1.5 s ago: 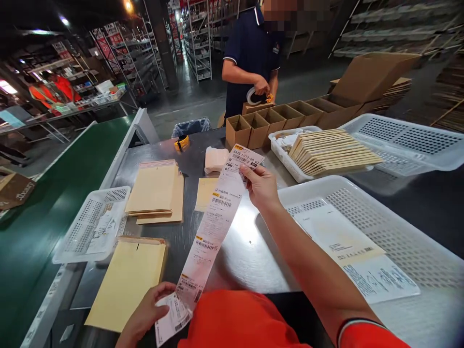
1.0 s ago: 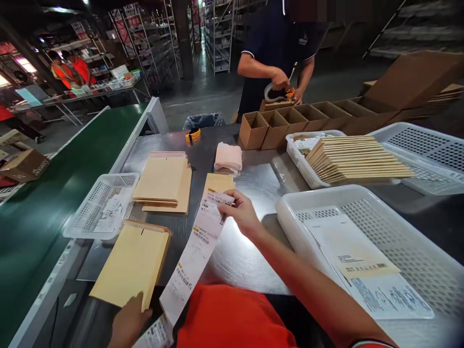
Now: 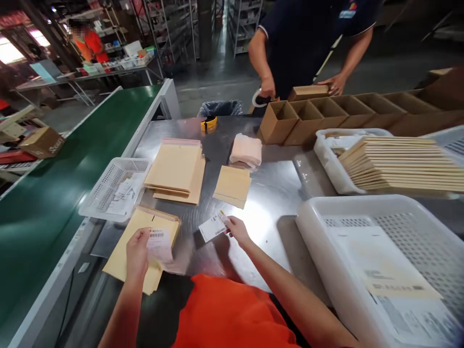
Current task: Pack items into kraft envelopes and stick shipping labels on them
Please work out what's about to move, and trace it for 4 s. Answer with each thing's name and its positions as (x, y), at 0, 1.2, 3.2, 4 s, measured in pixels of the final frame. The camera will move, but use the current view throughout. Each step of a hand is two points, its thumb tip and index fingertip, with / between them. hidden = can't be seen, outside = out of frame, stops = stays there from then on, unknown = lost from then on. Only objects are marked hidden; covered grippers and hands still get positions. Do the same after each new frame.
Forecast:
strip of shipping labels: (160, 246) (217, 242) hidden (212, 206)
single shipping label: (213, 227) (202, 223) stops
stack of white dressing pouches: (381, 261) (381, 261) (383, 260) (351, 260)
rounded white printed packets: (413, 319) (413, 319) hidden (380, 321)
left hand: (151, 230)/(150, 232) (197, 255)/(194, 263) unknown
right hand: (225, 215)/(226, 221) (239, 211)/(243, 215) (405, 275)/(415, 271) (370, 282)/(402, 274)

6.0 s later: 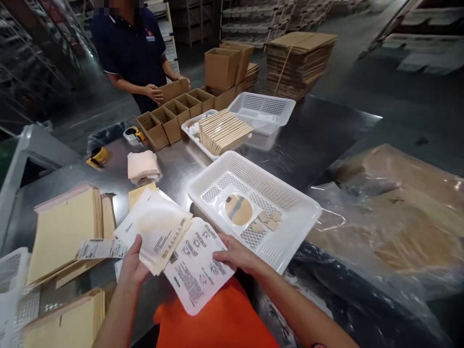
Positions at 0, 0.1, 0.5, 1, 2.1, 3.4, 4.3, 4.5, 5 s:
strip of shipping labels: (102, 249) (93, 252) (85, 256) (77, 260) (77, 260) (77, 260) (77, 260) (94, 257) (107, 255)
stack of white dressing pouches: (154, 228) (140, 230) (137, 251) (133, 277) (139, 264) (141, 272) (177, 251) (175, 250) (170, 253)
rounded white printed packets: (198, 266) (198, 263) (186, 232) (173, 256) hidden hidden hidden hidden hidden
left hand: (141, 233)/(149, 230) (128, 237)/(135, 231) unknown
right hand: (214, 257)/(209, 244) (214, 254)/(208, 242) (201, 243)/(197, 239) (171, 259)/(171, 251) (171, 252)/(176, 240) (143, 259)/(149, 245) (172, 245)/(186, 230) (171, 244)/(185, 230) (167, 247)/(181, 233)

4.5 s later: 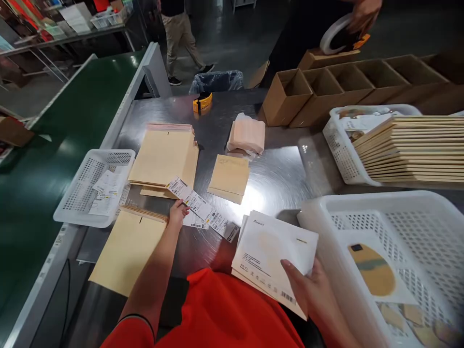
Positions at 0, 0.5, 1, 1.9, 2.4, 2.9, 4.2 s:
strip of shipping labels: (203, 209) (199, 207) (194, 219) stops
stack of white dressing pouches: (274, 259) (268, 258) (254, 258) (232, 253) (251, 239) (245, 254) hidden
clear packet with round tan patch: (371, 269) (371, 269) (371, 269) (373, 270) (273, 268) hidden hidden
left hand: (184, 202)/(184, 200) (180, 203)/(180, 199) (224, 231)/(226, 230) (246, 266)/(230, 247) (261, 259)/(257, 247) (242, 262)/(249, 251) (247, 258)/(240, 256)
right hand: (283, 256)/(291, 245) (279, 256)/(286, 245) (281, 266)/(283, 248) (380, 275)/(410, 279) (312, 291)/(305, 264) (279, 275)/(303, 247) unknown

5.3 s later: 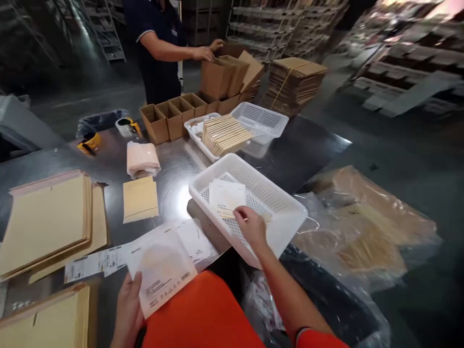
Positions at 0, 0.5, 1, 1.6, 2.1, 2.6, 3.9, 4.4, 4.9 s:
white dressing pouch: (162, 269) (157, 265) (157, 261) (150, 261) (171, 234) hidden (153, 273) (153, 271) hidden
small kraft envelope: (141, 199) (141, 199) (141, 199) (141, 199) (141, 199) (140, 196) (119, 273) (118, 265) (105, 313)
left hand: (146, 270)/(142, 264) (140, 266)/(138, 257) (144, 262)/(143, 253) (149, 271)/(148, 274) (162, 248)/(165, 247) (145, 208)/(144, 208) (138, 273)/(144, 266) (142, 275)/(147, 263) (125, 275)/(128, 270)
right hand: (234, 214)/(231, 214) (252, 226)/(248, 225) (168, 254)/(168, 256) (159, 256)/(161, 257) (174, 250)/(177, 242) unknown

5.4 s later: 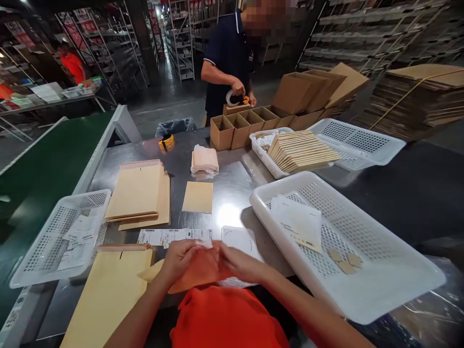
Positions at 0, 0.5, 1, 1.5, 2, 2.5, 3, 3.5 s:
rounded white printed packets: (241, 244) (241, 244) (241, 244) (241, 244) (241, 244) (245, 249) (257, 233) (257, 233)
small kraft envelope: (188, 270) (209, 255) (189, 261) (176, 279) (185, 268) stops
white dressing pouch: hidden hidden hidden hidden (296, 222) (343, 218) (235, 251) (221, 263)
left hand: (197, 247)/(204, 251) (196, 247)/(201, 250) (151, 246)/(156, 245) (164, 249)/(158, 238) (219, 255)/(215, 255) (232, 252)/(227, 247) (227, 247)/(218, 242) (216, 258)/(204, 249)
right hand: (220, 258)/(208, 247) (215, 251)/(210, 248) (233, 248)/(228, 245) (245, 244)/(242, 237) (306, 231)/(321, 235) (366, 233)/(369, 229) (260, 253)/(254, 253) (342, 249)/(336, 248)

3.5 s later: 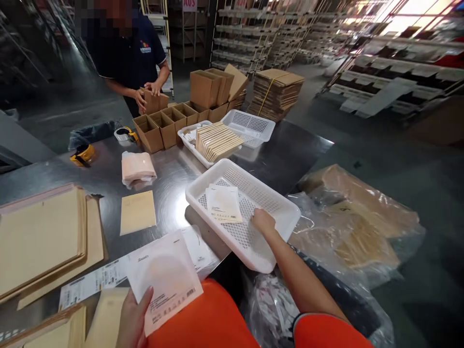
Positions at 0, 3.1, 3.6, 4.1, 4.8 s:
white dressing pouch: (164, 280) hidden hidden (175, 243) (166, 234)
small kraft envelope: (138, 212) (127, 211) (126, 219) (124, 229) (125, 239)
left hand: (154, 282)/(145, 273) (136, 223)/(140, 215) unknown

